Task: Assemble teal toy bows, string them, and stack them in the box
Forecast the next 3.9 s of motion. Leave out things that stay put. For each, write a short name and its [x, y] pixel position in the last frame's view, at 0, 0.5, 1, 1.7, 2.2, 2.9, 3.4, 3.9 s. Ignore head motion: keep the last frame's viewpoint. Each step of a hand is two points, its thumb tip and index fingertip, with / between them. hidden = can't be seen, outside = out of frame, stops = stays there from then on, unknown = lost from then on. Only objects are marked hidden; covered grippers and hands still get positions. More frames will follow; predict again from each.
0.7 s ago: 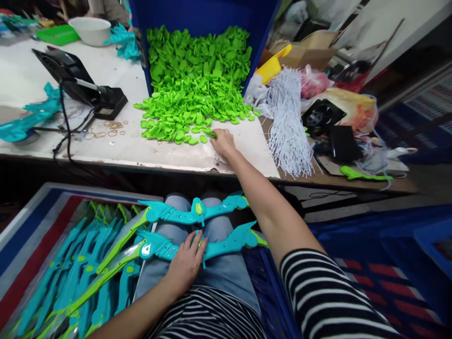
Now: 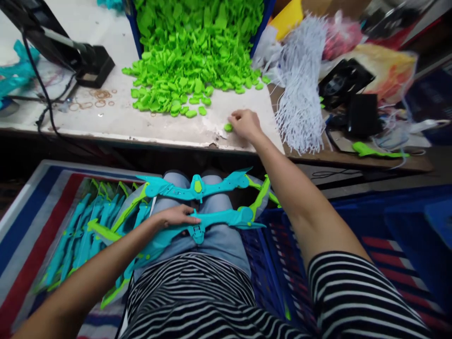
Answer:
teal and green toy bow: [197, 222] [195, 224] [197, 224] [195, 223] [195, 226] [194, 221] [192, 217] [188, 221]
small green plastic cap: [228, 127] [212, 174] [222, 155] [234, 135] [194, 236] [193, 237] hidden hidden
left hand: [204, 221]/[195, 224] [198, 222]/[194, 223] [200, 223]/[197, 223] [199, 223]/[195, 226] [198, 222]/[194, 226] [200, 231]/[197, 226] [188, 230]/[205, 226] [193, 235]/[203, 222]
right hand: [229, 122]/[229, 122] [212, 172]/[211, 164] [230, 125]/[241, 123] [237, 139]/[231, 134] [197, 240]/[192, 234] [193, 238]/[193, 213] [278, 147]/[271, 149] [289, 125]/[285, 141]

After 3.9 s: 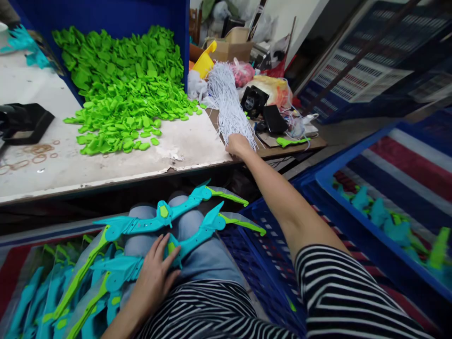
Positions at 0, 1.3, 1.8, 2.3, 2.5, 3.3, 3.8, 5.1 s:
teal and green toy bow: [170, 250] [160, 257] [164, 256] [164, 259] [165, 258] [170, 265] stops
small green plastic cap: [171, 249] [160, 255] [164, 254] [164, 258] [165, 257] [168, 263] stops
white bowstring: hidden [244, 194] [219, 267] [211, 285] [114, 321] stops
white bowstring: hidden hidden hidden hidden hidden [242, 173] [246, 181] [174, 226]
left hand: [174, 263]/[181, 245] [262, 244]/[262, 247] [175, 284]/[161, 305] [136, 300]/[136, 290] [164, 266]/[164, 251] [206, 226]/[205, 218] [237, 214]/[237, 215] [75, 245]/[96, 244]
right hand: [225, 138]/[228, 150] [264, 242]/[260, 241] [268, 249]/[276, 231] [256, 217]/[250, 213] [240, 174]/[235, 173] [241, 197]/[240, 196] [252, 210]/[248, 212] [240, 210]/[239, 198]

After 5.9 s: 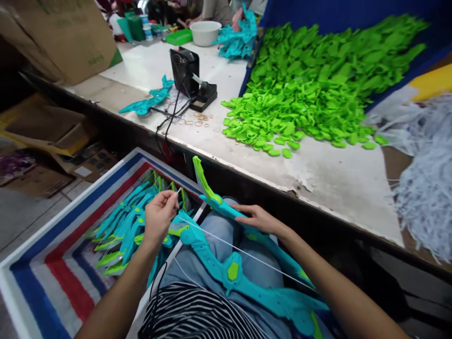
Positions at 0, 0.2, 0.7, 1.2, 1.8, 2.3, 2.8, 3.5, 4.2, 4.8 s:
teal and green toy bow: [260, 235] [254, 233] [255, 231] [256, 230] [258, 237] [280, 268] [280, 271] [272, 272] [269, 269] [269, 268]
white bowstring: [244, 253] [241, 236] [246, 232] [247, 233] [206, 188] outside outside [228, 214] [223, 230] [225, 270]
left hand: [179, 192]/[177, 195] [188, 175]/[187, 178] [194, 164]/[195, 167] [207, 172]/[201, 170] [206, 188]/[203, 184] [228, 197]/[228, 204] [232, 206]/[224, 208] [233, 219]/[230, 213] [227, 231]/[221, 236] [213, 244]/[213, 244]
right hand: [236, 218]/[226, 205] [234, 219]/[226, 205] [234, 218]/[227, 205] [231, 198]/[226, 188] [210, 186]/[211, 190] [226, 209]/[223, 212] [231, 206]/[225, 210] [230, 213]/[222, 215] [229, 231]/[223, 233] [229, 228]/[226, 233]

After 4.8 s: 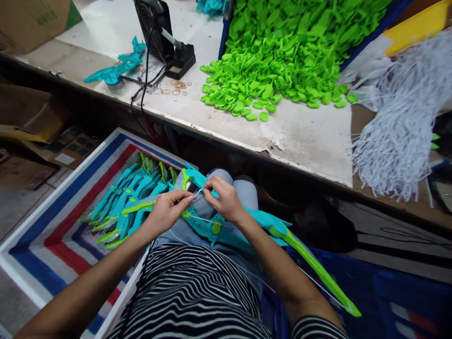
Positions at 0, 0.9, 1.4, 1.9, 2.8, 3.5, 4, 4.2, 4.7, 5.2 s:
teal and green toy bow: [216, 230] [216, 230] [216, 230] [216, 230] [216, 230] [227, 255] [228, 256] [227, 255] [217, 263] [221, 256]
teal and green toy bow: [244, 215] [243, 200] [244, 204] [244, 200] [240, 195] stops
white bowstring: [244, 268] [244, 268] [244, 268] [244, 268] [233, 265] [160, 268] [162, 266] [160, 264] [165, 264] [169, 238]
white bowstring: [205, 218] [196, 230] [218, 234] [211, 215] [163, 184] stops
left hand: [193, 198]/[194, 200] [190, 188]/[183, 196] [178, 191]/[169, 192] [179, 172]/[176, 167] [172, 221]/[169, 223] [113, 201]/[118, 204] [121, 196]/[121, 200] [120, 194]/[122, 188] [122, 191]/[131, 187] [137, 192]/[144, 187]
right hand: [208, 185]/[206, 190] [222, 195]/[220, 178] [207, 157]/[205, 172] [211, 157]/[205, 158] [159, 195]/[153, 190] [154, 212]/[150, 195] [155, 212]/[152, 195] [155, 214]/[151, 197] [135, 189]/[133, 188] [180, 131]/[181, 139]

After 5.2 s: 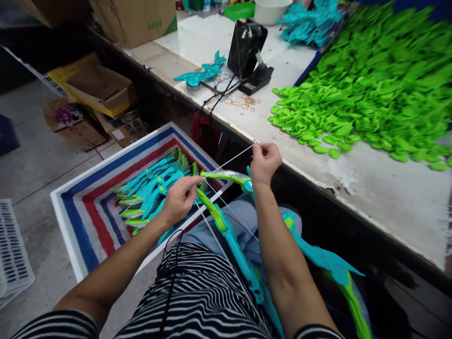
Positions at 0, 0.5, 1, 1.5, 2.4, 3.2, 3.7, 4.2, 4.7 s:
teal and green toy bow: [253, 281] [235, 254] [239, 265] [243, 263] [241, 276] [246, 281] [247, 237] [253, 227] [133, 197]
teal and green toy bow: [288, 224] [288, 224] [288, 224] [288, 224] [288, 224] [287, 228] [279, 235] [269, 221] [146, 179]
small green plastic cap: hidden hidden hidden hidden hidden hidden [259, 247] [255, 226] [134, 193]
white bowstring: [218, 242] [239, 263] [244, 268] [249, 273] [230, 278] [228, 285] [279, 217] [268, 195] [128, 168]
white bowstring: [244, 224] [244, 224] [244, 224] [244, 224] [244, 224] [258, 242] [281, 201] [274, 196] [137, 161]
left hand: [197, 186]/[204, 183] [199, 168]/[197, 167] [207, 172]/[199, 178] [202, 177]/[200, 176] [192, 192]/[192, 197] [222, 255]/[235, 253] [243, 229]/[255, 208] [236, 212]/[242, 203] [132, 198]/[127, 192]
right hand: [253, 143]/[250, 150] [199, 183]/[194, 185] [203, 175]/[193, 169] [203, 175]/[197, 177] [199, 193]/[196, 198] [271, 228]/[277, 214] [277, 229]/[269, 224] [314, 216]/[312, 212] [252, 157]/[250, 154]

